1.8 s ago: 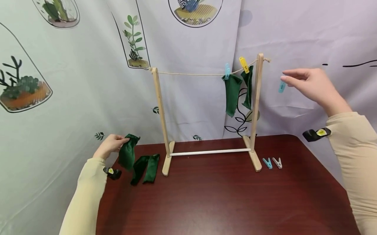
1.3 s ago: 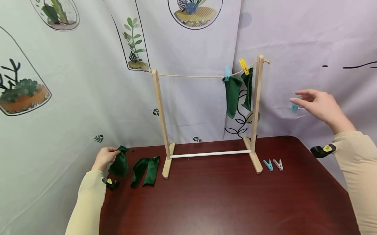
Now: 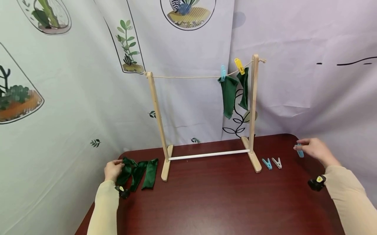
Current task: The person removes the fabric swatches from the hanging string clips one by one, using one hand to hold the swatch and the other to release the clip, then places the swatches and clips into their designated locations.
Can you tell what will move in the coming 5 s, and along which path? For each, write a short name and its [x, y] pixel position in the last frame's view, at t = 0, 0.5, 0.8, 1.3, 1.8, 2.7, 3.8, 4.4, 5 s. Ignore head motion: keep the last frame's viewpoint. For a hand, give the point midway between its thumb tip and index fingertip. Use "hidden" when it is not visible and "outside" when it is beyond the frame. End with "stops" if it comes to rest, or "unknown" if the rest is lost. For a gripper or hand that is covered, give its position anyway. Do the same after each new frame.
blue clothespin: [300, 151] [298, 159] [296, 161] [295, 163] stops
left hand: [117, 165] [121, 166] [122, 168] [121, 171] [121, 173] [118, 166] [151, 137] [168, 128] [183, 119]
right hand: [298, 145] [297, 154] [295, 155] [292, 157] [292, 158] [294, 153] [279, 127] [269, 119] [253, 99]

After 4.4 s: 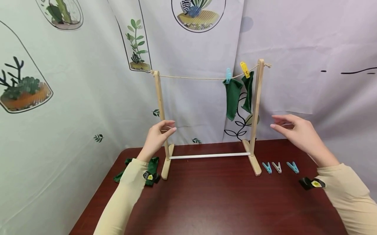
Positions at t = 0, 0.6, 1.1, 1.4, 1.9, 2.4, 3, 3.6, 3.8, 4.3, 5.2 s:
left hand: [172, 126] [188, 118] [195, 117] [196, 116] [206, 111] [215, 103] [217, 97] [222, 94] [224, 93] [225, 90] [224, 88]
right hand: [272, 122] [258, 101] [249, 76] [241, 66] [232, 63] [229, 66] [227, 66] [227, 66] [228, 66] [229, 66] [228, 63]

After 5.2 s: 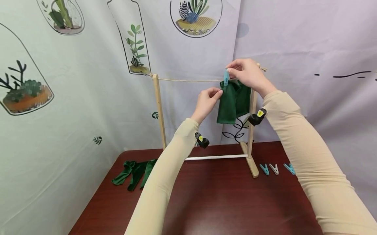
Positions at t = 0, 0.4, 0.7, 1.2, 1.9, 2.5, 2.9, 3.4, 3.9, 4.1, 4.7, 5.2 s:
green fabric swatch: [228, 103] [225, 103] [219, 108] [203, 114] [178, 120] [152, 128] [134, 139] [123, 155] [120, 171] [118, 178] [120, 193] [119, 197]
blue clothespin: [226, 78] [227, 75] [229, 72] [233, 72] [248, 78] [266, 91] [279, 105] [285, 128] [286, 145] [287, 151] [284, 170] [281, 178]
left hand: [221, 90] [219, 89] [216, 91] [204, 98] [179, 103] [150, 111] [132, 123] [119, 142] [113, 160] [114, 167] [115, 185] [115, 191]
right hand: [225, 67] [226, 64] [228, 62] [232, 62] [249, 66] [266, 79] [280, 94] [285, 119] [286, 138] [286, 145] [283, 164] [280, 173]

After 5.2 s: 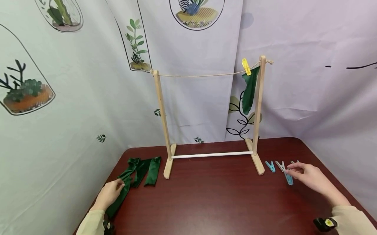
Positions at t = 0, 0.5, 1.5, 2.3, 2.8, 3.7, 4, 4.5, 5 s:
blue clothespin: [289, 178] [286, 185] [288, 188] stops
left hand: [119, 189] [117, 188] [117, 190] [112, 185] [131, 168] [174, 137] [184, 125] [199, 103] [213, 91]
right hand: [287, 172] [284, 177] [284, 183] [290, 183] [287, 171] [280, 137] [278, 121] [277, 90] [273, 63]

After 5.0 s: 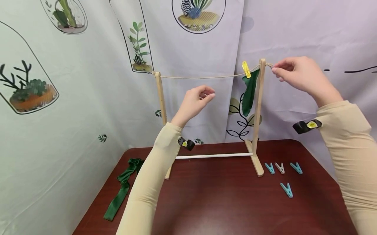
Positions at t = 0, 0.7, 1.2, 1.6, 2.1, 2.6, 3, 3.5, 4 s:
green fabric swatch: [250, 91] [250, 91] [250, 91] [249, 94] [243, 95] [233, 96] [231, 96] stops
left hand: [213, 93] [235, 88] [246, 85] [251, 89] [244, 88] [231, 89] [227, 90] [227, 89] [224, 88]
right hand: [273, 66] [253, 49] [243, 55] [241, 59] [242, 62] [242, 64] stops

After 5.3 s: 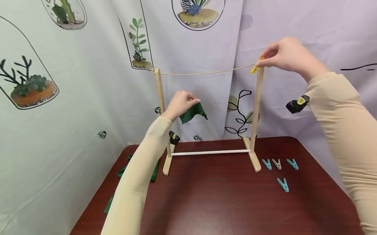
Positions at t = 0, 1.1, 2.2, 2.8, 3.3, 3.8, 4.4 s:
green fabric swatch: [193, 112] [147, 131] [136, 172] [133, 189] [133, 197] [132, 200] hidden
yellow clothespin: [257, 66] [291, 103] [301, 156] [299, 174] [298, 179] [298, 184] hidden
left hand: [196, 102] [147, 120] [131, 165] [134, 179] [134, 188] [133, 192] unknown
right hand: [260, 61] [287, 95] [299, 150] [296, 167] unknown

